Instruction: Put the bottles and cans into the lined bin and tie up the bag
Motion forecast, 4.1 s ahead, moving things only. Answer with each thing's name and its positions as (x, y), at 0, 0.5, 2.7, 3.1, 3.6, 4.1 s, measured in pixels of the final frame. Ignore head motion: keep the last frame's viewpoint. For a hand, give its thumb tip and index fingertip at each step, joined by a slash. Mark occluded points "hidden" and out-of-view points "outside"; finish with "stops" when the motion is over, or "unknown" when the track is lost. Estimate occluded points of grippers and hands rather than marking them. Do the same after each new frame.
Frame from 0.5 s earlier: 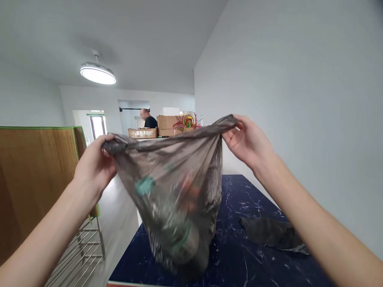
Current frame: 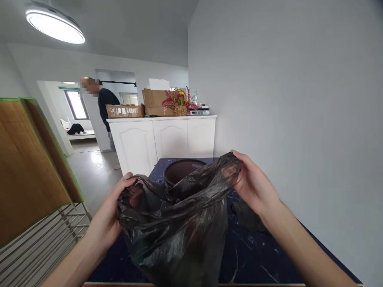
filled translucent black trash bag: (180, 223) (189, 186) (182, 253) (190, 254) (180, 262) (180, 267)
left hand: (137, 181)/(134, 174) (155, 161)/(152, 161) (104, 213)/(111, 214) (124, 194)/(127, 199) (164, 200)/(164, 210) (178, 250)/(174, 194)
right hand: (230, 152)/(231, 157) (225, 139)/(229, 141) (270, 209)/(270, 215) (276, 203)/(273, 212) (179, 223)/(184, 210) (169, 213)/(168, 222)

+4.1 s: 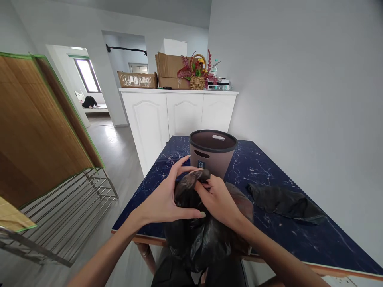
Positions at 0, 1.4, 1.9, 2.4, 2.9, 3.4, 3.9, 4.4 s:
filled translucent black trash bag: (203, 227) (192, 211) (198, 198) (203, 180) (204, 177) (207, 180) (215, 199) (215, 206)
left hand: (201, 213)/(196, 160) (198, 173)/(189, 196) (197, 168)/(196, 177) (204, 158)/(200, 169) (205, 147)/(212, 150) (209, 153)/(210, 155) (193, 159)/(190, 164) (222, 151)/(220, 155)
right hand: (191, 178)/(189, 187) (194, 152)/(202, 168) (188, 153)/(187, 161) (207, 144)/(199, 164) (218, 157)/(204, 146) (220, 162)/(206, 145) (248, 190)/(235, 180) (218, 182)/(212, 183)

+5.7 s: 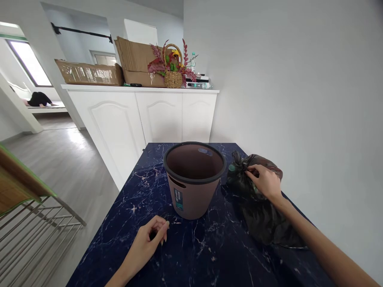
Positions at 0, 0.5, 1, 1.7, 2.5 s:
black bin liner: (272, 225) (280, 221) (274, 224) (314, 277) outside
left hand: (170, 220)/(170, 231) (162, 197)/(159, 189) (194, 185)/(190, 181) (244, 238)/(239, 216) outside/(221, 270)
right hand: (248, 168)/(248, 169) (265, 229)/(266, 213) (259, 236)/(254, 225) (309, 215)/(275, 199) (270, 280)/outside

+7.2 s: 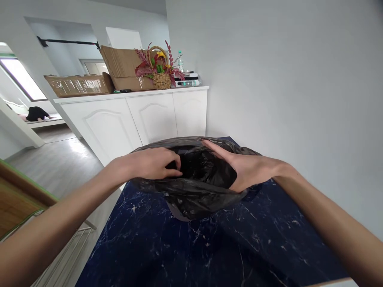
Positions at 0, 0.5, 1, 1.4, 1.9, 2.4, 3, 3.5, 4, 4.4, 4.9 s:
mauve plastic waste bin: (191, 195) (191, 195) (191, 195) (191, 195) (199, 208) (268, 205) (285, 197) stops
filled translucent black trash bag: (248, 155) (248, 155) (248, 155) (248, 155) (248, 155) (248, 155) (248, 155) (248, 155) (230, 169) (222, 170) (201, 182)
black bin liner: (191, 175) (185, 176) (186, 180) (186, 183) (202, 193) (271, 190) (288, 188) stops
left hand: (181, 172)/(180, 167) (157, 149)/(174, 156) (168, 204)/(169, 172) (152, 214)/(144, 190) (139, 224)/(138, 210) (140, 224)/(139, 211) (139, 223)/(139, 211) (156, 207)/(155, 198) (161, 197)/(159, 190) (161, 199)/(160, 191) (161, 200)/(161, 193)
right hand: (219, 190)/(201, 139) (204, 190)/(207, 147) (209, 209)/(211, 168) (226, 192)/(220, 170) (215, 214)/(212, 204) (342, 226)/(323, 210) (276, 243)/(263, 228) (224, 209)/(218, 199) (219, 175)/(221, 166) (215, 181)/(214, 174) (200, 192)/(197, 185)

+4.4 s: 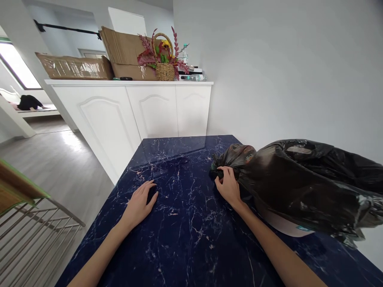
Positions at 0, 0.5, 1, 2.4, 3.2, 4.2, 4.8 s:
filled translucent black trash bag: (232, 161) (215, 168) (211, 168) (193, 181) (188, 185) (185, 191) (179, 185)
left hand: (158, 194)/(157, 186) (158, 196)/(158, 188) (159, 195)/(161, 190) (166, 194)/(164, 196) (165, 200)/(162, 195) (161, 196)/(159, 197) (154, 190)/(143, 185)
right hand: (218, 177)/(217, 170) (203, 188)/(200, 180) (207, 181)/(207, 176) (195, 192)/(196, 194) (196, 193)/(197, 195) (181, 179)/(171, 169) (187, 156)/(178, 152)

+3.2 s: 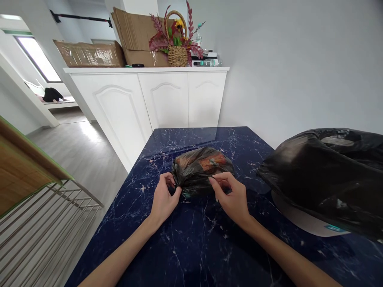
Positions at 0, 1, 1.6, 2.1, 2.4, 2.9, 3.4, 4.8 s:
filled translucent black trash bag: (202, 171) (199, 178) (195, 171) (195, 174) (197, 183) (204, 189) stops
clear bottle with teal cap: hidden hidden hidden hidden (186, 184) (191, 179) (195, 167) (136, 160)
left hand: (177, 186)/(175, 180) (174, 182)/(172, 182) (167, 176)/(157, 169) (182, 190)/(183, 190) (193, 208)/(188, 213) (186, 191)/(180, 184) (191, 177)/(190, 166) (139, 144)/(133, 141)
right hand: (211, 180)/(211, 183) (194, 165)/(184, 156) (206, 139)/(197, 134) (192, 168)/(195, 171) (202, 175)/(206, 179) (209, 182)/(207, 168) (215, 188)/(209, 170) (218, 180)/(205, 173)

